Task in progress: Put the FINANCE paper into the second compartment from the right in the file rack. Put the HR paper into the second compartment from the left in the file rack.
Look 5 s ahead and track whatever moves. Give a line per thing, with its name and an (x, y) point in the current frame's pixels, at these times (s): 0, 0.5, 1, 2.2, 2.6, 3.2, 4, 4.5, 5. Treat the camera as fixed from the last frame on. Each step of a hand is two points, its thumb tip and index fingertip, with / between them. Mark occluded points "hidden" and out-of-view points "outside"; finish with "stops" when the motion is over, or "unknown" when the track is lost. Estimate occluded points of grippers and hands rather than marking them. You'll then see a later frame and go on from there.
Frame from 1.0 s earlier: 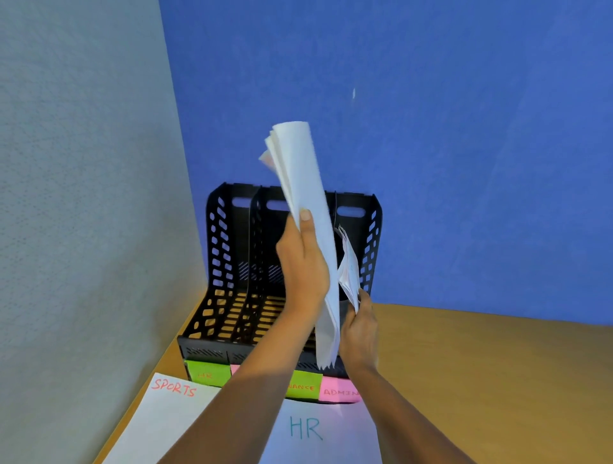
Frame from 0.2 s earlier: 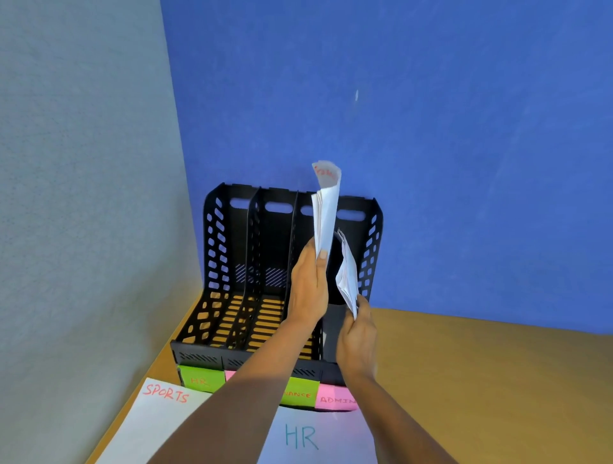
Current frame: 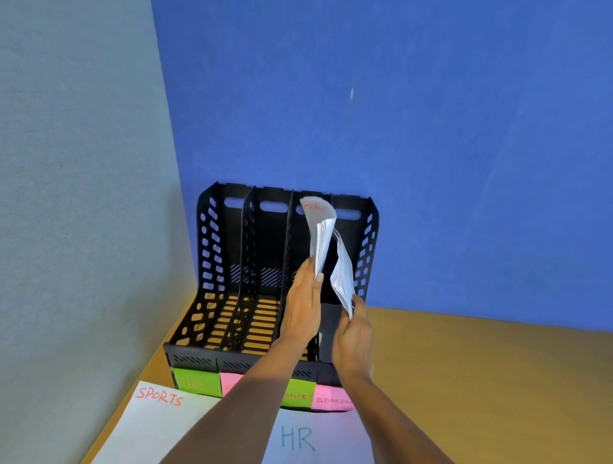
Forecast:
FINANCE paper stack: (321, 251) (303, 280) (289, 293) stops
HR paper stack: (316, 444) (316, 444) (316, 444) (316, 444) outside (278, 432) (210, 261) (197, 245) (184, 269)
left hand: (319, 272)/(316, 256) (319, 309)/(296, 283) (307, 343)/(274, 321) outside outside (211, 368)/(194, 335) (200, 358)/(186, 323) stops
right hand: (344, 308)/(354, 290) (342, 309)/(353, 291) (323, 318)/(348, 290) outside outside (332, 336)/(333, 332) (257, 218)/(258, 213) (239, 230)/(245, 224) (203, 287)/(229, 273)

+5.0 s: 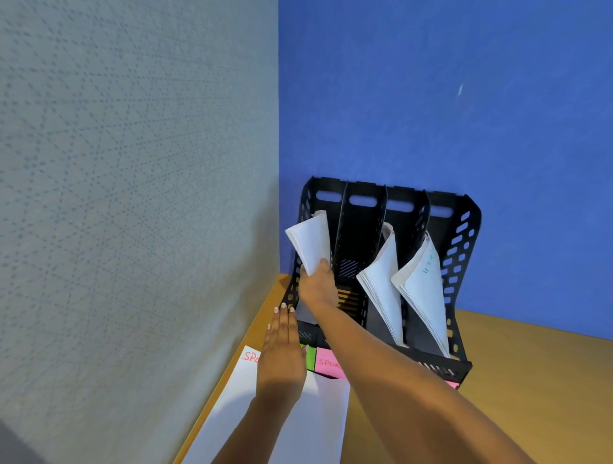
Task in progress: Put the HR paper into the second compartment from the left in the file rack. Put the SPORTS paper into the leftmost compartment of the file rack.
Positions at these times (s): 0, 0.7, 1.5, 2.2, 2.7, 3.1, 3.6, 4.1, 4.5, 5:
HR paper stack: (312, 249) (309, 269) stops
SPORTS paper stack: (299, 416) (299, 416) (299, 416) (280, 459) (331, 392) (407, 304) (387, 261) (359, 250) (353, 260) (349, 262)
left hand: (302, 332)/(287, 299) (309, 357)/(291, 313) outside/(243, 432) (276, 445)/(247, 428) (273, 356)/(261, 341) (322, 324)/(303, 297) (337, 330)/(301, 296) (332, 346)/(301, 298) (331, 334)/(301, 294) (333, 332)/(300, 300)
right hand: (303, 269)/(323, 260) (330, 326)/(322, 317) (324, 444)/(334, 425) (308, 441)/(307, 423) (364, 354)/(360, 342) (452, 279)/(449, 252) (422, 245)/(422, 198) (359, 251)/(373, 226) (349, 285)/(358, 277) (338, 287)/(354, 273)

